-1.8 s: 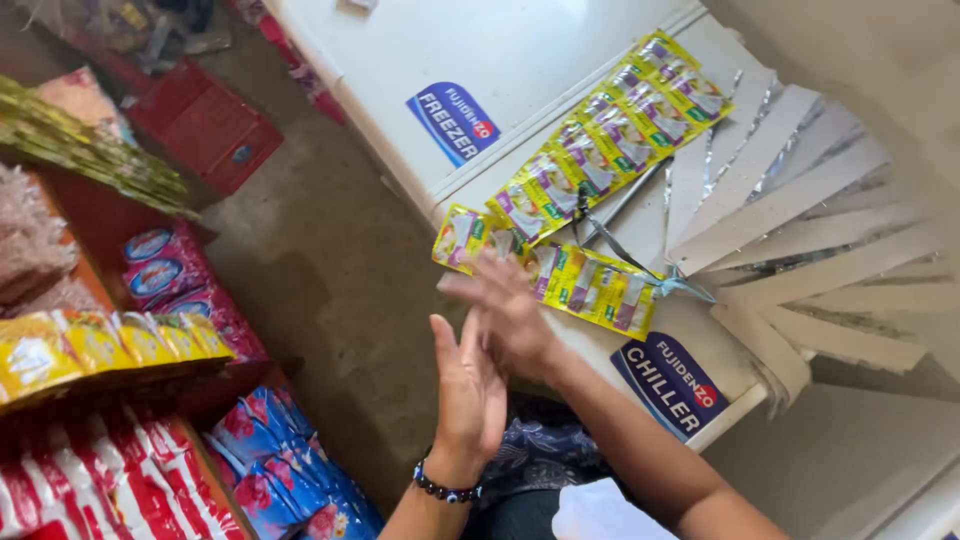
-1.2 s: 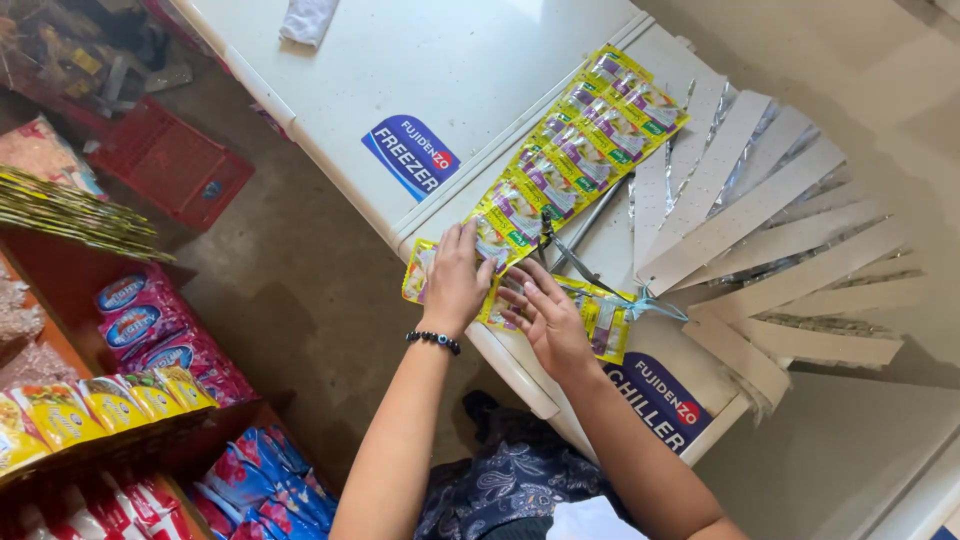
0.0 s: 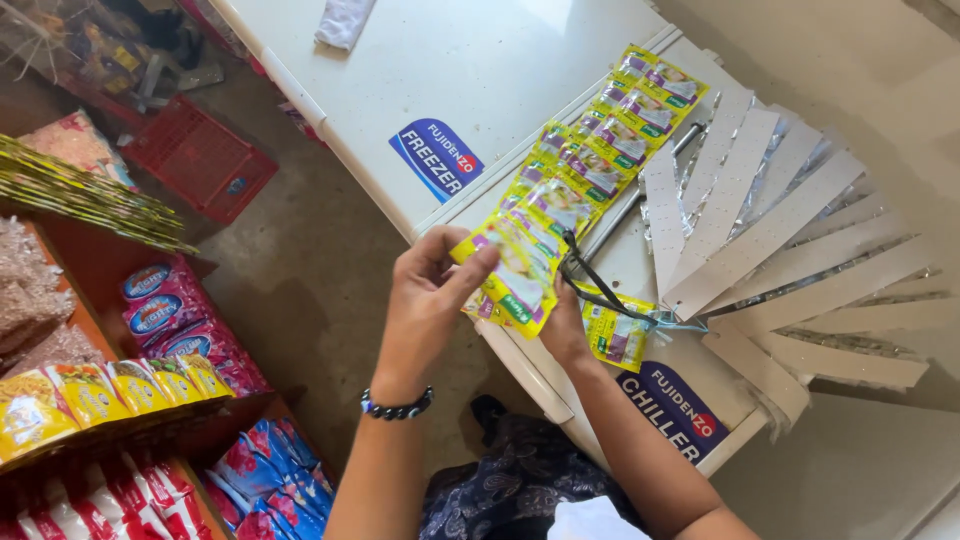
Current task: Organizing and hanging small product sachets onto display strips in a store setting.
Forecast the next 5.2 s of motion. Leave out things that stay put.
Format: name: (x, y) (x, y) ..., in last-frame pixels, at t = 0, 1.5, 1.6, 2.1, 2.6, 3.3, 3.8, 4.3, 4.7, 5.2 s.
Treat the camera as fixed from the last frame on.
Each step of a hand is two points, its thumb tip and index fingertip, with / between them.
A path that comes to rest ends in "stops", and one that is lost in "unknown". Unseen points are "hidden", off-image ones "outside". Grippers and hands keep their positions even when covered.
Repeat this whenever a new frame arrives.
yellow Knorr sachet strip: (540, 233) (366, 528) outside outside outside outside outside outside outside outside
left hand: (493, 255)/(489, 258) outside outside outside outside outside outside outside outside outside
right hand: (517, 288)/(516, 260) (426, 453)/(380, 448) (394, 539)/(363, 485) outside outside outside outside outside outside outside

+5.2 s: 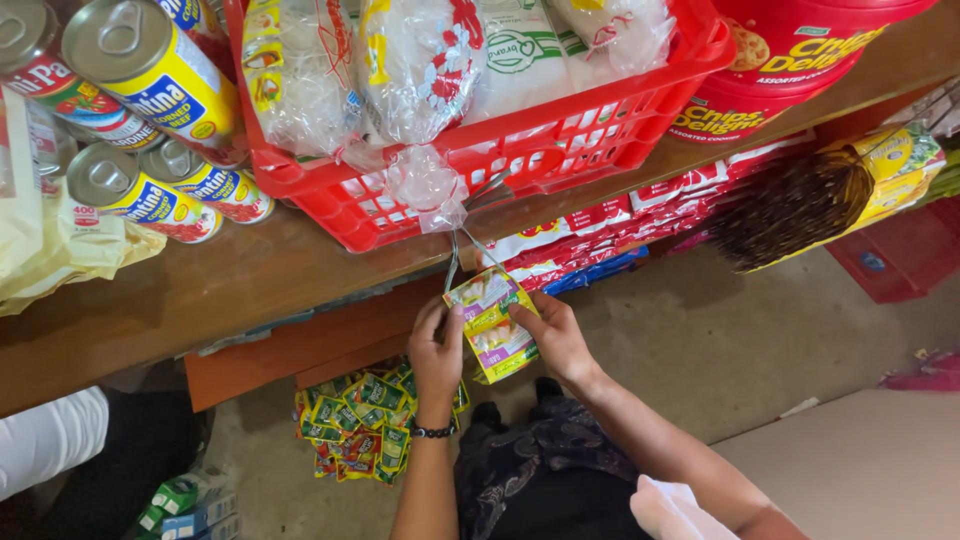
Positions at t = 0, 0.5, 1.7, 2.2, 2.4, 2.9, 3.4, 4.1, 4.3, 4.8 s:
yellow Knorr sachet strip: (494, 322) (494, 321) (501, 352) (506, 349) (508, 338) (510, 342) (509, 319) (497, 312) (495, 317) (487, 310)
left hand: (457, 308)/(452, 299) (450, 316)/(452, 318) (453, 315)/(447, 292) (441, 304)/(442, 292) (445, 306)/(445, 291) (444, 302)/(451, 294) (437, 300)/(451, 306) (449, 307)/(450, 290) (447, 303)/(450, 293) (446, 299)/(453, 296)
right hand: (514, 310)/(505, 304) (511, 303)/(500, 295) (514, 352)/(496, 337) (522, 339)/(499, 331) (521, 322)/(498, 313) (526, 332)/(504, 334) (521, 308)/(503, 277) (496, 273)/(491, 264) (501, 291)/(501, 273) (511, 338)/(519, 310)

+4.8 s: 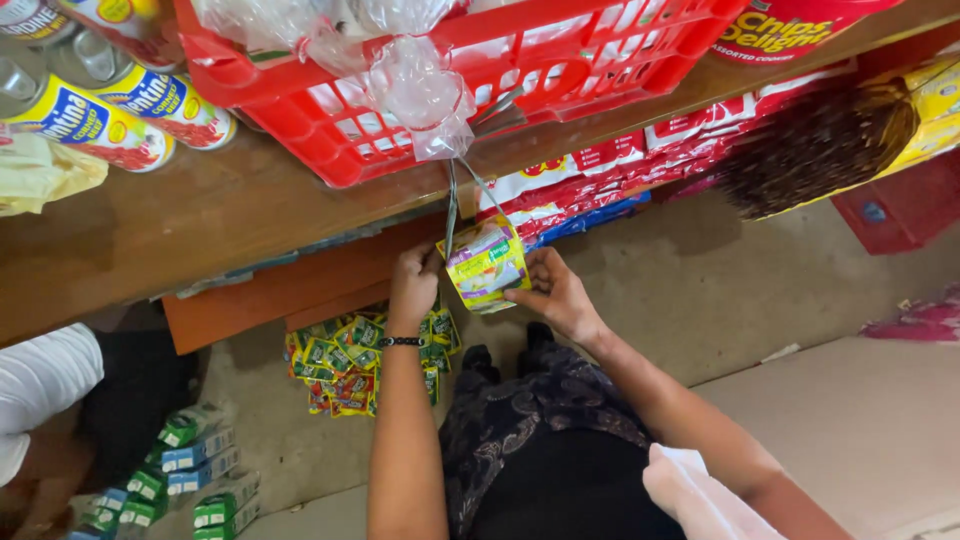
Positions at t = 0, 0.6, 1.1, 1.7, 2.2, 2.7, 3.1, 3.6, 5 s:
yellow Knorr sachet strip: (485, 266) (501, 279) (496, 269) (485, 282) (501, 285) (497, 276) (497, 276) (487, 265) (489, 267)
left hand: (440, 253)/(448, 250) (444, 253)/(443, 243) (439, 258)/(433, 252) (432, 255)/(430, 240) (439, 256)/(431, 244) (441, 258)/(437, 246) (442, 259)/(440, 248) (433, 248)/(435, 231) (432, 249)/(429, 229)
right hand: (510, 296)/(519, 265) (523, 255)/(519, 233) (509, 255)/(526, 239) (515, 314)/(507, 293) (524, 269)/(514, 263) (512, 250)/(502, 247) (511, 246)/(502, 246) (500, 235)/(501, 226) (508, 241)/(502, 225)

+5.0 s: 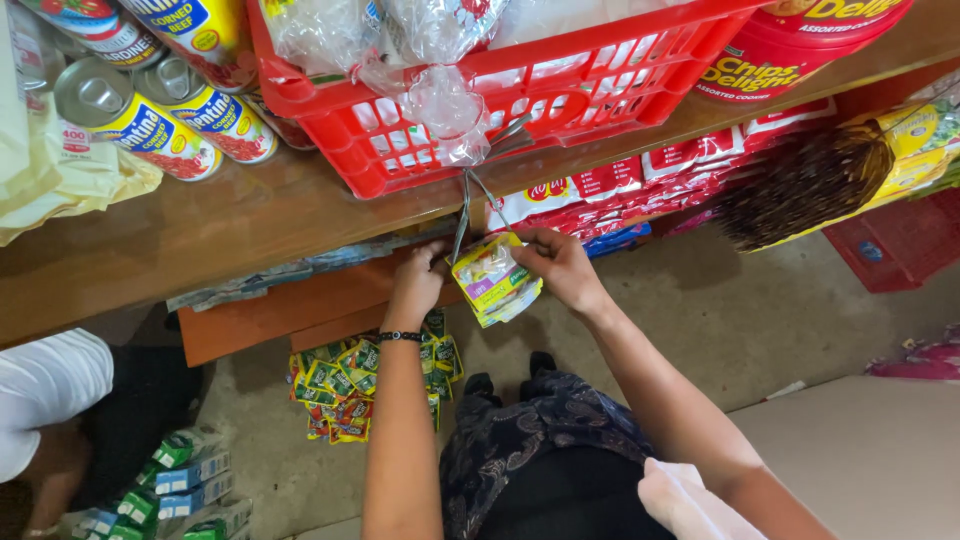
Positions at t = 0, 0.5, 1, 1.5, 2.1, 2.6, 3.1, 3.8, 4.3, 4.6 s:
left hand: (442, 263)/(440, 244) (442, 267)/(442, 246) (449, 271)/(449, 254) (448, 271)/(449, 260) (442, 266)/(443, 246) (440, 270)/(444, 246) (430, 269)/(439, 239) (485, 272)/(461, 261) (487, 271)/(465, 252) (502, 283)/(468, 253)
right hand: (516, 252)/(510, 238) (521, 277)/(532, 262) (525, 274)/(518, 264) (516, 257)/(525, 241) (506, 271)/(524, 253) (516, 272)/(529, 252) (510, 272)/(527, 251) (510, 262)/(526, 219) (504, 265)/(513, 233) (510, 265)/(522, 228)

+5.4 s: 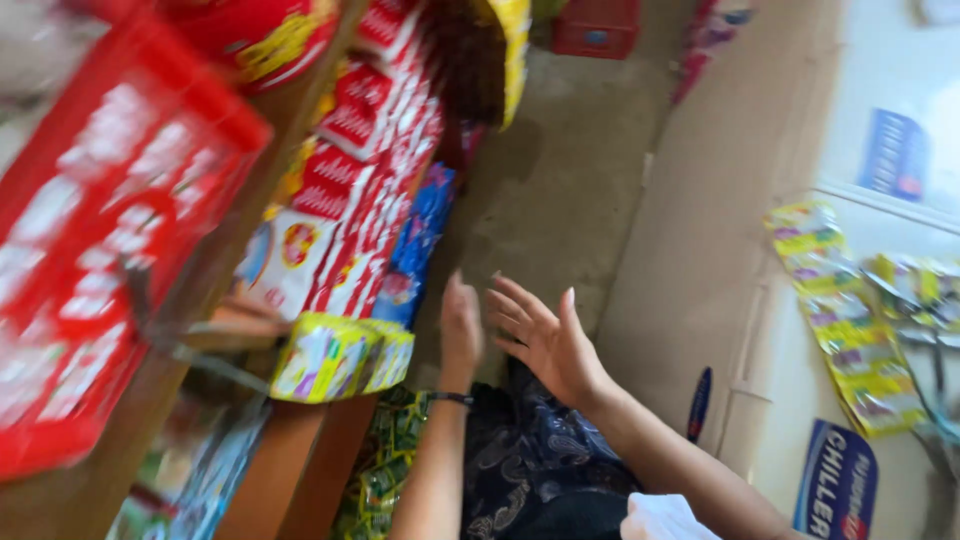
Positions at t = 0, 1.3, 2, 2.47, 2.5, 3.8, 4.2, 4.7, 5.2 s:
yellow Knorr sachet strip: (918, 293) (918, 293) (918, 285) (902, 276) (900, 275) (770, 306) (769, 309) (756, 305) (634, 265)
left hand: (494, 297)/(476, 264) (883, 244)/(883, 228) (909, 224)/(910, 215) (956, 224)/(944, 209) (959, 222)/(950, 208) (757, 254)/(760, 246) (744, 267)/(747, 263) (733, 288)/(726, 283) (693, 307)/(681, 297)
right hand: (569, 289)/(500, 280) (951, 279)/outside (917, 274)/(925, 259) outside outside outside outside outside (788, 228)/(791, 206)

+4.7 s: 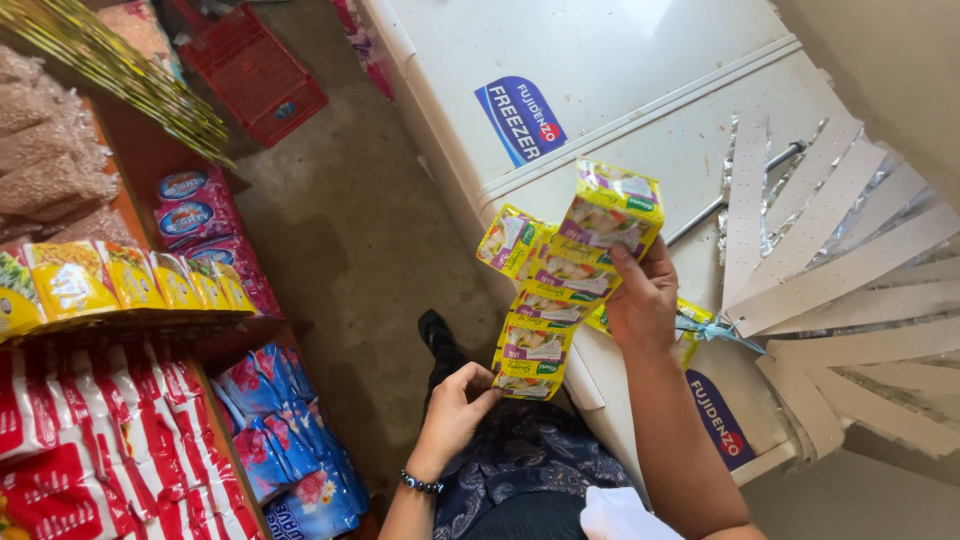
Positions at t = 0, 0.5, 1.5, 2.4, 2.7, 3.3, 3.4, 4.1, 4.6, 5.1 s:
yellow Knorr sachet strip: (573, 278) (444, 349) (424, 458) outside outside outside outside outside outside outside
left hand: (499, 389)/(493, 383) (489, 420)/(476, 412) (466, 495)/(457, 496) outside/(327, 529) outside outside outside outside outside outside
right hand: (619, 250)/(627, 221) (464, 369)/(454, 340) (446, 417)/(432, 403) (349, 502)/(332, 481) outside outside outside outside outside outside

